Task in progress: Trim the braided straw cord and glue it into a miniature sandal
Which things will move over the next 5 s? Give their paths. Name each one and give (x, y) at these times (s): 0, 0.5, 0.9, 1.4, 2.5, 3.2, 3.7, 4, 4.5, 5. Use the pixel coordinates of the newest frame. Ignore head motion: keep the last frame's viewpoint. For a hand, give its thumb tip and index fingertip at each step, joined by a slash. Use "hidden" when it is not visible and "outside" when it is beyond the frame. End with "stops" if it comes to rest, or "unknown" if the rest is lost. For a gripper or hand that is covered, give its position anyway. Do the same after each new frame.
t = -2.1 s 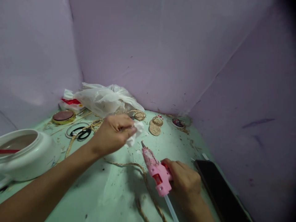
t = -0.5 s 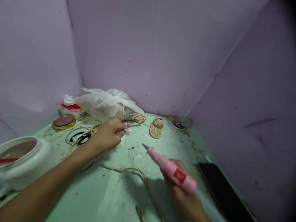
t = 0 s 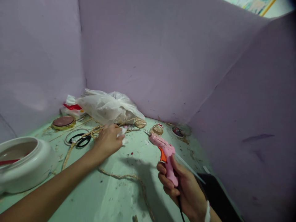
pink hot glue gun: (165, 152) (151, 142) (141, 134) (139, 138) (148, 128) (164, 142) (157, 147) stops
crumpled white tissue: (123, 134) (112, 149) (112, 151) (112, 151) (124, 159) (105, 118) (92, 128) stops
braided straw cord: (129, 177) (129, 177) (129, 177) (129, 177) (129, 177) (129, 177) (129, 177) (146, 198) (142, 180) (137, 161)
left hand: (124, 136)/(124, 136) (116, 126)/(114, 132) (124, 132)/(125, 129) (112, 123)/(112, 127) (131, 150)/(128, 149) (101, 122)/(102, 123) (140, 170)/(140, 173) (144, 192)/(148, 197) (131, 171)/(130, 175) (130, 162)/(129, 164)
right hand: (169, 153)/(164, 171) (152, 140)/(151, 155) (142, 132)/(138, 146) (140, 135)/(136, 148) (149, 128)/(149, 135) (164, 145)/(162, 149) (163, 155)/(162, 149) outside/(160, 214) (158, 190)/(153, 185) (145, 213)/(149, 197)

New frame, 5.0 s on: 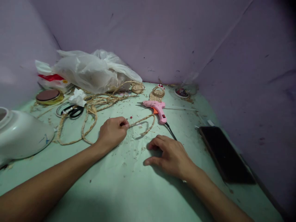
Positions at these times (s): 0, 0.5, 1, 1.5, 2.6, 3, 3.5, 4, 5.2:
braided straw cord: (135, 124) (134, 120) (134, 120) (132, 116) (140, 132) (128, 129) stops
left hand: (127, 125)/(128, 127) (127, 123)/(127, 125) (127, 123)/(126, 126) (127, 120)/(125, 124) (134, 133)/(126, 140) (109, 111)/(110, 115) (106, 113)/(109, 115) (112, 109)/(108, 111) (114, 107)/(118, 112)
right hand: (145, 161)/(150, 150) (148, 163)/(146, 163) (164, 145)/(157, 142) (170, 134)/(169, 130) (173, 124)/(172, 123) (169, 127)/(168, 127) (167, 128)/(165, 129) (154, 126)/(151, 123) (200, 68)/(196, 65)

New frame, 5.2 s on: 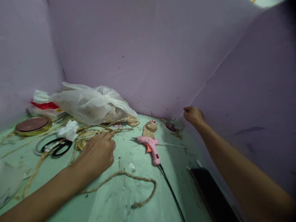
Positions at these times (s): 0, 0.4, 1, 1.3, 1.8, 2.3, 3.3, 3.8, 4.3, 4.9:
braided straw cord: (123, 173) (130, 177) (140, 183) (142, 183) (142, 182) (144, 188) (141, 200) (141, 183) (143, 183) (144, 183)
left hand: (111, 147)/(113, 151) (124, 164)/(126, 166) (127, 178)/(138, 180) (136, 182)/(137, 187) (135, 179)/(136, 180) (142, 167)/(146, 162) (137, 165)/(140, 160) (134, 176)/(137, 178) (137, 177)/(137, 180) (135, 178)/(137, 181)
right hand: (185, 112)/(182, 109) (161, 172)/(154, 165) (151, 191)/(147, 182) (153, 188)/(147, 181) (155, 186)/(149, 185) (151, 191)/(148, 183) (134, 189)/(133, 166) (151, 190)/(149, 178) (152, 188)/(149, 180) (154, 184)/(150, 180)

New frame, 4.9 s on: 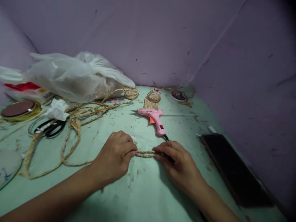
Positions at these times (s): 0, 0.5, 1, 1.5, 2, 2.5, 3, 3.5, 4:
braided straw cord: (144, 154) (143, 152) (135, 153) (135, 156) (141, 156) stops
left hand: (135, 150)/(138, 153) (131, 150)/(134, 155) (129, 149)/(132, 150) (126, 152)/(120, 158) (138, 156)/(139, 159) (137, 156)/(140, 158) (131, 153)/(138, 155) (129, 151)/(135, 154) (135, 155)/(136, 159)
right hand: (158, 154)/(152, 151) (157, 155)/(151, 151) (148, 155)/(142, 154) (153, 159)/(145, 158) (152, 159)/(144, 158) (152, 154)/(147, 153) (155, 157)/(151, 156) (156, 158)/(150, 159) (158, 161)/(150, 165)

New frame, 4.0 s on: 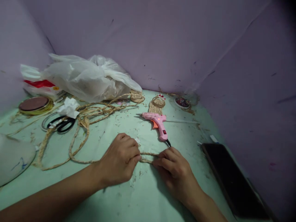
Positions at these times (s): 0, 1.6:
pink hot glue gun: (158, 121) (184, 128)
left hand: (140, 157)/(139, 161) (136, 163)/(135, 166)
right hand: (160, 164)/(152, 167) (165, 146)/(167, 137)

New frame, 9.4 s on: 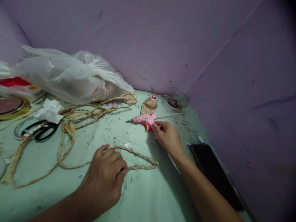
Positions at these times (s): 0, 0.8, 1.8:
braided straw cord: (135, 160) (139, 159) (145, 160)
left hand: (124, 167)/(127, 174) (130, 167)/(131, 172) (134, 159)/(137, 158)
right hand: (155, 123)/(153, 124) (156, 172)/(153, 152) (158, 165)/(156, 148)

